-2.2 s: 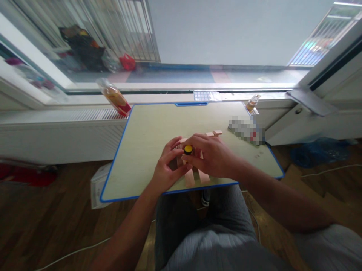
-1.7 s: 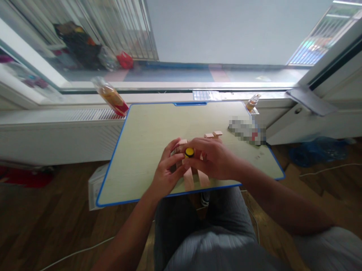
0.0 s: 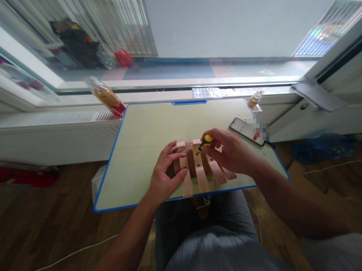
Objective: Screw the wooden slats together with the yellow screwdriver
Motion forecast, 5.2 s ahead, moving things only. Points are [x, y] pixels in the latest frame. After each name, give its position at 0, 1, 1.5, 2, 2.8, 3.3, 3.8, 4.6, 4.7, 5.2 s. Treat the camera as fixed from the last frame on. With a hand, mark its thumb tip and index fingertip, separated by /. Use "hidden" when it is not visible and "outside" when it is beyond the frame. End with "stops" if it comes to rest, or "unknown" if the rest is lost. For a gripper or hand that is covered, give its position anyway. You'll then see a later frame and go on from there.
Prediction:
yellow and black screwdriver: [205, 143] [203, 143] [203, 144] [204, 145] [203, 146] [204, 145] [205, 146] [204, 149] [206, 151] [216, 151]
left hand: [187, 169]/[185, 157] [187, 170]/[186, 157] [194, 160]/[193, 146] [205, 157]/[202, 146] [203, 155]/[201, 148] [204, 156]/[202, 150] [203, 158]/[202, 150] [204, 163]/[201, 153] [203, 164]/[201, 154] [193, 162]/[203, 154]
right hand: [205, 148]/[204, 144] [205, 149]/[204, 144] [194, 147]/[203, 144] [207, 150]/[198, 140] [203, 151]/[199, 147] [200, 151]/[201, 142] [197, 147]/[211, 146] [192, 146]/[209, 146] [193, 146]/[210, 147] [211, 148]/[226, 153]

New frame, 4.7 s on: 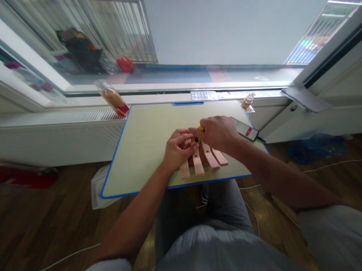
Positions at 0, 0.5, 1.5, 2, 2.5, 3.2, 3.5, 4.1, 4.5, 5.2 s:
yellow and black screwdriver: [200, 133] [207, 131] [199, 142] [197, 142] [198, 144] [195, 141] [197, 141] [198, 143] [199, 140] [216, 129]
left hand: [198, 145]/[197, 137] [190, 145]/[197, 137] [188, 143]/[195, 136] [189, 144]/[196, 137] [196, 155]/[194, 147] [195, 154]/[194, 151] [198, 159]/[196, 145] [199, 156]/[197, 150] [199, 156]/[197, 147] [191, 151]/[196, 149]
right hand: [189, 128]/[203, 132] [202, 128]/[215, 134] [201, 144]/[197, 144] [189, 142]/[200, 142] [199, 147]/[199, 146] [198, 142]/[193, 139] [195, 143]/[202, 142] [198, 148]/[193, 141] [195, 143]/[200, 143] [210, 130]/[216, 128]

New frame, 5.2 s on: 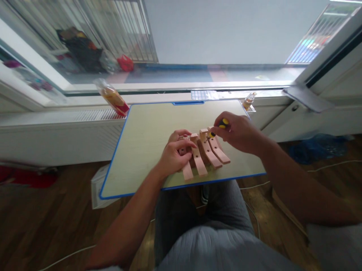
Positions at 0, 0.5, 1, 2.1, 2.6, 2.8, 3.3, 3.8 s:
yellow and black screwdriver: [218, 129] [217, 129] [213, 130] [213, 124] stops
left hand: [191, 152]/[197, 149] [195, 145]/[198, 143] [206, 142]/[207, 138] [213, 134]/[213, 127] stops
right hand: [211, 130]/[217, 128] [211, 131]/[214, 130] [210, 130]/[212, 130] [206, 123]/[218, 127] [214, 125]/[213, 122] [207, 123]/[215, 122] [209, 126]/[211, 124] [213, 127]/[212, 125]

